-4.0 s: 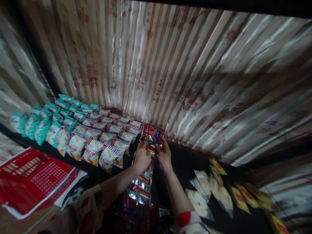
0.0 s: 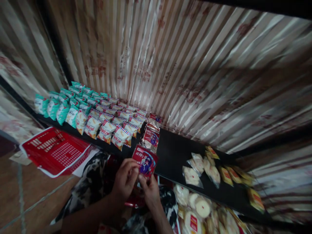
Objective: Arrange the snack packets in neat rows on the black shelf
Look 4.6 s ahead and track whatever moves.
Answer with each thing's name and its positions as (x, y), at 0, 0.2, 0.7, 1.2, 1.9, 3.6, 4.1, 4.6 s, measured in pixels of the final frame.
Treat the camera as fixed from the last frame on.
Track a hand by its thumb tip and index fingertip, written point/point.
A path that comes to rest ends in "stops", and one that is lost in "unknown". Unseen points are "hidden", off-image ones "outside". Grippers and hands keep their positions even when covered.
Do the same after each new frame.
red and silver snack packet: (143, 166) (153, 157) (159, 147) (157, 126) (155, 124) stops
left hand: (136, 169)/(139, 168) (138, 168)/(139, 158) (149, 153)/(152, 146) (150, 134)/(153, 129) (151, 134)/(149, 129) unknown
right hand: (141, 176)/(141, 174) (151, 164)/(151, 162) (163, 148)/(165, 146) (161, 130)/(162, 126) (158, 130)/(159, 128) (130, 185)/(127, 175) (128, 185)/(124, 180) (132, 182)/(128, 173)

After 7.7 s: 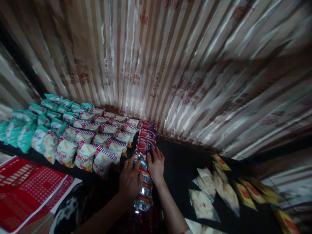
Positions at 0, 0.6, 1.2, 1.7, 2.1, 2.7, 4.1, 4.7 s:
red and silver snack packet: hidden hidden hidden hidden hidden (113, 229) (146, 174) (143, 168)
left hand: (138, 173)/(141, 161) (129, 189)/(137, 184) unknown
right hand: (149, 154)/(152, 147) (154, 180)/(154, 171) (118, 223)/(114, 209) (122, 225)/(119, 206) (122, 224)/(120, 205) unknown

